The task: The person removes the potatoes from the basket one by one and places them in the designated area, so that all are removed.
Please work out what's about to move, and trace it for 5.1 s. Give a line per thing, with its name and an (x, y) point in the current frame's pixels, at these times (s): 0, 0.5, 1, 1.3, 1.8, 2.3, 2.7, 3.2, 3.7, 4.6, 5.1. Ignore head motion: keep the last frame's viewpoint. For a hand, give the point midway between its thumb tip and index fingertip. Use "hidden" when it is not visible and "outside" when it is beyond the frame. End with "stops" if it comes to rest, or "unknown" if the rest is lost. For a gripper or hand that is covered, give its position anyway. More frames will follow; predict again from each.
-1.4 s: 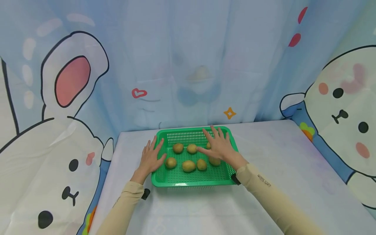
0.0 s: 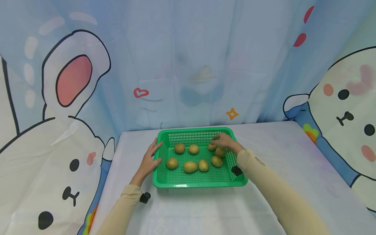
yellow potato: (220, 152) (220, 152) (219, 153) (218, 153) (218, 149) (224, 135) (241, 129) (255, 144) (256, 152) stops
right hand: (222, 140) (222, 144) (227, 147) (227, 146) (230, 143) (232, 130) (249, 125) (262, 139) (264, 148) (254, 137) (235, 132)

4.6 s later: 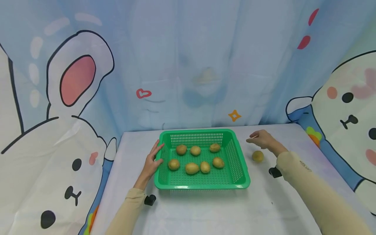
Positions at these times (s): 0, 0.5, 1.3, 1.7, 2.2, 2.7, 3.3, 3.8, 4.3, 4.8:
yellow potato: (219, 163) (219, 163) (219, 163) (218, 163) (219, 162) (224, 145) (248, 142) (260, 150) (263, 154) (270, 154)
right hand: (257, 139) (237, 134) (220, 147) (222, 157) (224, 157) (229, 142) (253, 139) (264, 146) (269, 147) (275, 149)

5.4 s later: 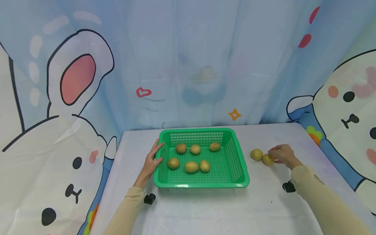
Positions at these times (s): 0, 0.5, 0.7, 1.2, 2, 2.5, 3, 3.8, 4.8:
yellow potato: (205, 166) (205, 166) (205, 166) (205, 166) (205, 166) (205, 167) (205, 166) (206, 162) (242, 139)
right hand: (278, 151) (263, 144) (255, 141) (236, 138) (211, 157) (211, 160) (211, 161) (212, 156) (247, 135)

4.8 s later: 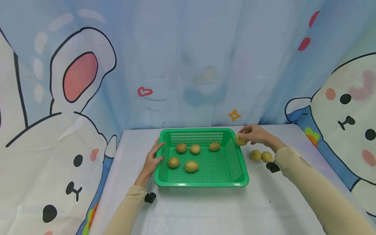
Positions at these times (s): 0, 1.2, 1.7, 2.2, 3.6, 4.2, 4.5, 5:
yellow potato: (241, 139) (286, 164) (286, 166) stops
right hand: (247, 135) (293, 159) unknown

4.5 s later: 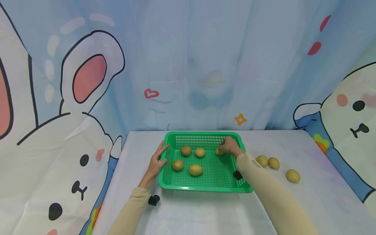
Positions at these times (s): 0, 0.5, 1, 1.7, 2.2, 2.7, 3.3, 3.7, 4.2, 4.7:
yellow potato: (220, 151) (220, 152) (219, 154) (233, 145) (258, 157) (264, 176) (264, 183) (257, 178) stops
right hand: (229, 148) (228, 150) (228, 150) (242, 143) (265, 155) (271, 172) (271, 179) (271, 172) (259, 147) (225, 142)

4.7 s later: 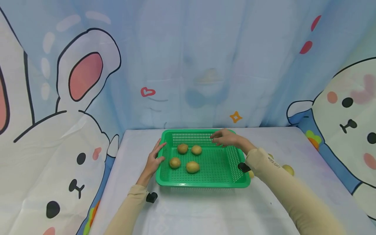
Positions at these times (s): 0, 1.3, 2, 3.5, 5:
yellow potato: (196, 150) (197, 151) (205, 148) (268, 168) (265, 181)
right hand: (221, 138) (207, 146) (214, 143) (275, 163) (257, 153)

